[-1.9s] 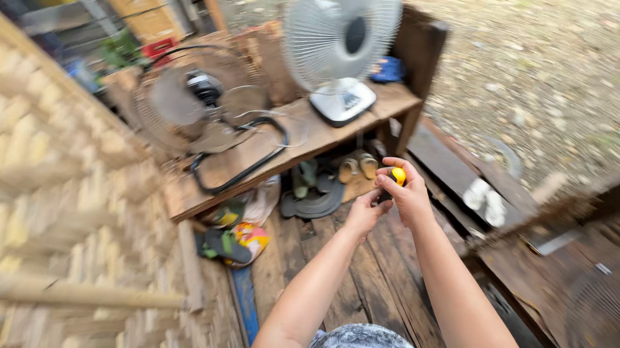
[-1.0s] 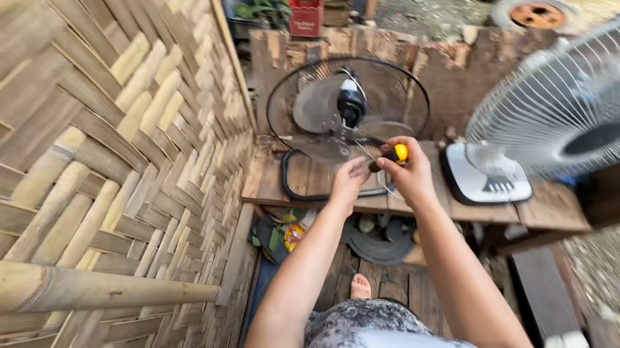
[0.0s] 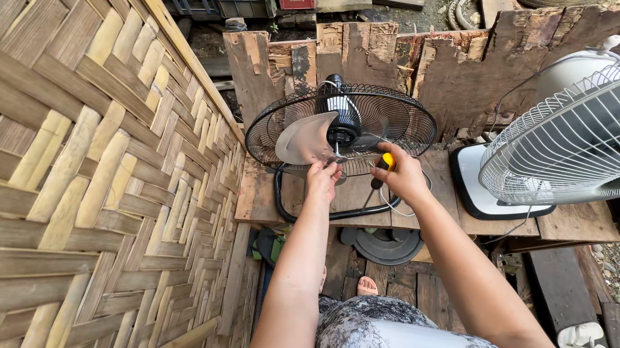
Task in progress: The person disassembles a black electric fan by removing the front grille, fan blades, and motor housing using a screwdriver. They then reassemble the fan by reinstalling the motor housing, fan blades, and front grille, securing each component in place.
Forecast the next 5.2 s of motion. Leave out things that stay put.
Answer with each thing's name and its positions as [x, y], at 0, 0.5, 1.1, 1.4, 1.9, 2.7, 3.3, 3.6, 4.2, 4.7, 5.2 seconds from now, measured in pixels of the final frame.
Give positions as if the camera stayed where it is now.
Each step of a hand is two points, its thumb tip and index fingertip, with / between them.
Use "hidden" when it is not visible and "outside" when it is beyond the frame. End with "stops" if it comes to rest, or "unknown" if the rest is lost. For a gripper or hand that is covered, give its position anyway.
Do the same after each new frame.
yellow and black screwdriver: [381, 170] [382, 180] [416, 210] [453, 262] outside outside outside outside outside outside outside
three-blade fan propeller: [335, 158] [337, 166] [365, 207] [393, 242] outside outside outside outside outside stops
left hand: [334, 163]/[331, 157] [337, 170]/[335, 166] [355, 195]/[361, 198] [380, 226]/[389, 230] outside outside outside outside outside outside outside
right hand: [373, 172]/[380, 147] [372, 183]/[379, 161] [405, 211]/[414, 186] [435, 262]/[459, 239] outside outside outside outside outside outside outside

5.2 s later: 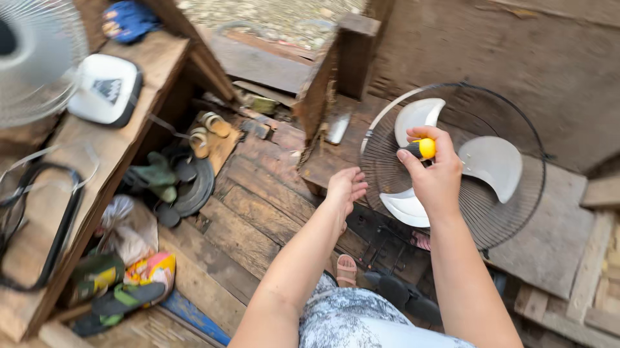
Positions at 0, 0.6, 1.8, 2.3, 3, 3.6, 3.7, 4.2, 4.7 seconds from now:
yellow and black screwdriver: [417, 151] [119, 273] outside outside outside outside outside outside outside
black fan body with rear grille: [34, 222] [34, 222] [34, 222] [38, 200] [40, 201] [42, 201] [44, 200] [39, 199] [32, 197]
left hand: [355, 170]/[359, 169] [196, 232]/[204, 227] outside outside outside outside outside outside outside
right hand: [400, 153]/[416, 134] [118, 291]/[101, 267] outside outside outside outside outside outside outside

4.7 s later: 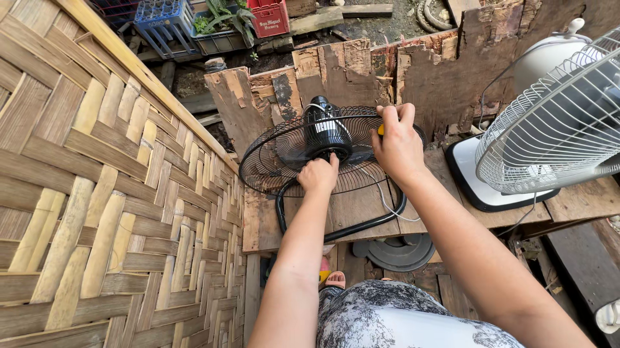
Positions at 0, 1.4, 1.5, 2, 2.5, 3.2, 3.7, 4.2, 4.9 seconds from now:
yellow and black screwdriver: [381, 130] [385, 142] [385, 141] [385, 142] [385, 138] [384, 115] [378, 105] stops
black fan body with rear grille: [328, 147] [331, 148] [331, 147] [330, 146] [329, 146] [330, 139] [329, 138] [328, 136] [325, 134]
black plastic lock nut ring: [329, 156] [331, 155] [331, 155] [330, 155] [330, 155] [331, 146] [331, 144] [330, 144] [326, 140]
left hand: [333, 155]/[321, 170] [339, 153]/[326, 167] [335, 147]/[334, 166] [341, 153]/[316, 161] [342, 154]/[324, 163] [342, 149]/[326, 156] [342, 144]/[325, 157] [328, 139]/[337, 158] [339, 145]/[318, 153]
right hand: [372, 131]/[382, 111] [375, 144]/[387, 99] [375, 145]/[387, 98] [375, 146]/[383, 99] [380, 144]/[386, 91] [386, 123]/[374, 75] [380, 114]/[365, 66] [380, 117]/[369, 66] [378, 122]/[367, 67]

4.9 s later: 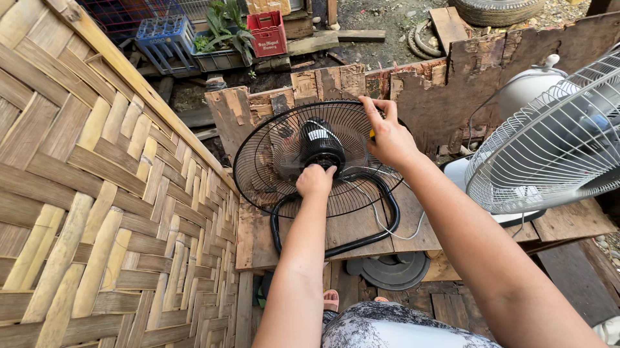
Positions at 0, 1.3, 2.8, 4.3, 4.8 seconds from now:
left hand: [335, 167]/[315, 173] [330, 172]/[309, 170] [320, 160]/[321, 177] [328, 166]/[302, 171] [307, 172]/[327, 180]

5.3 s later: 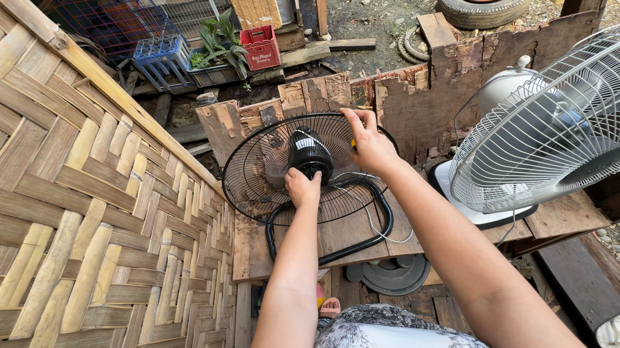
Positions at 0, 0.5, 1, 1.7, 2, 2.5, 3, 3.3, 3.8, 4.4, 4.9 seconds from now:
yellow and black screwdriver: [354, 144] [353, 143] [351, 144] [350, 145] [351, 144] [353, 143] [354, 139] [357, 136] [367, 175] [358, 187] [361, 187]
left hand: [319, 172]/[295, 172] [313, 168]/[294, 174] [316, 171]/[296, 177] [303, 165]/[290, 173] [296, 173]/[304, 176] [301, 168]/[296, 178] [300, 172]/[317, 180] [294, 174]/[299, 182] [305, 171]/[317, 184] [320, 171]/[304, 168] [323, 168]/[294, 166]
right hand: [356, 154]/[345, 108] [355, 155]/[344, 109] [355, 154]/[343, 106] [356, 155]/[343, 108] [355, 155]/[343, 109] [355, 152]/[344, 107] [353, 152]/[344, 103] [355, 151]/[346, 103] [357, 167]/[360, 139] [345, 185]/[343, 154] [347, 185]/[345, 154]

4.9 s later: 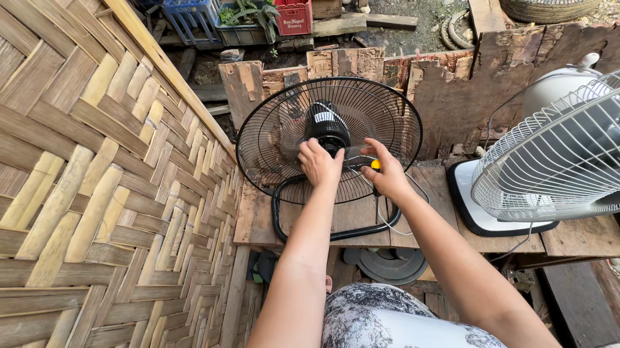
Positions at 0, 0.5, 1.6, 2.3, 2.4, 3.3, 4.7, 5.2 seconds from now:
yellow and black screwdriver: [376, 175] [376, 173] [371, 175] [371, 181] [371, 181] [360, 179] outside outside
black plastic lock nut ring: [329, 148] [326, 148] [328, 151] [324, 153] [327, 156] [352, 153] outside outside
left hand: [340, 150]/[311, 142] [333, 147]/[312, 145] [337, 152]/[319, 148] [319, 154]/[317, 153] [322, 156]/[325, 158] [341, 157]/[336, 160] outside outside
right hand: [362, 171]/[367, 139] [362, 168]/[367, 137] [355, 171]/[359, 138] [356, 175]/[361, 143] [356, 175]/[360, 143] [348, 160]/[349, 155] outside outside

